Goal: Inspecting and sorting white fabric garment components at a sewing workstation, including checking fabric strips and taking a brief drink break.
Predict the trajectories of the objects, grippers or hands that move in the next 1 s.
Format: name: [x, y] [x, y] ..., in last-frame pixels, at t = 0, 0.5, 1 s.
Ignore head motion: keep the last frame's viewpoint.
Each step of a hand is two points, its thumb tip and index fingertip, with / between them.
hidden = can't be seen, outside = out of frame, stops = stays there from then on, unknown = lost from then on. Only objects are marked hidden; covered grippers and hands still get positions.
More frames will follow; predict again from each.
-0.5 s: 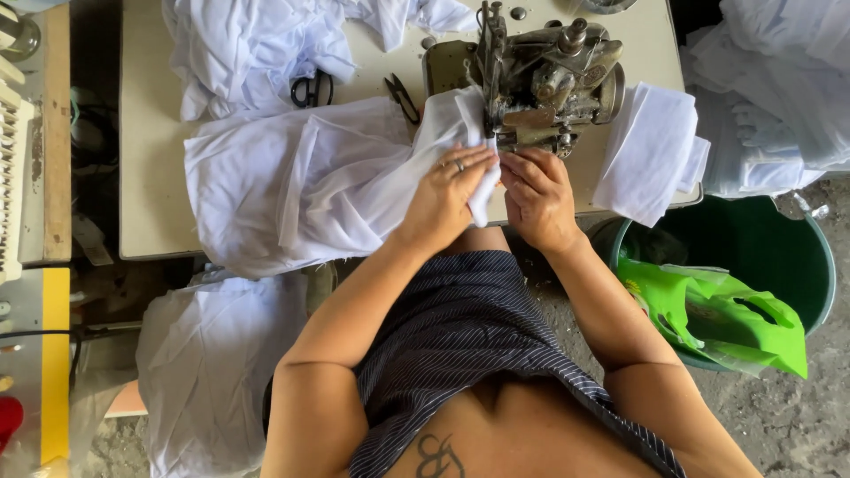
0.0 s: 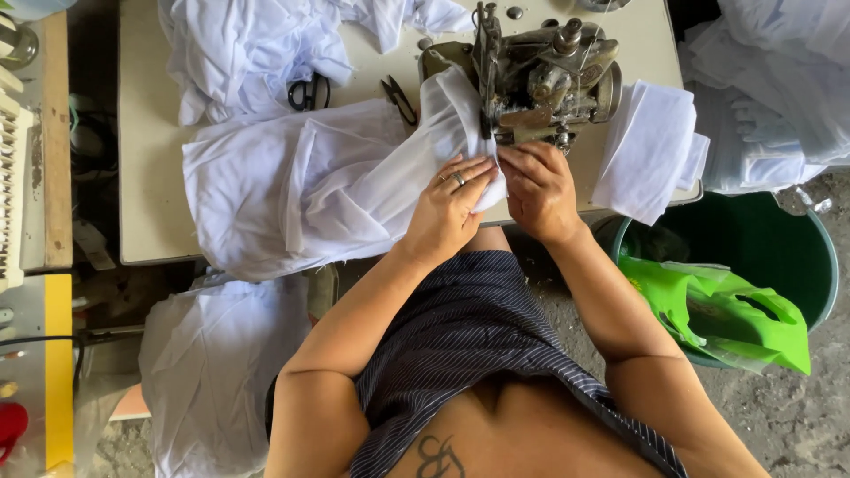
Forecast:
sheer white fabric piece: [412, 159] [408, 150] [397, 144]
left hand: [486, 186]/[498, 167] [492, 173]/[495, 163] [489, 157]/[492, 152]

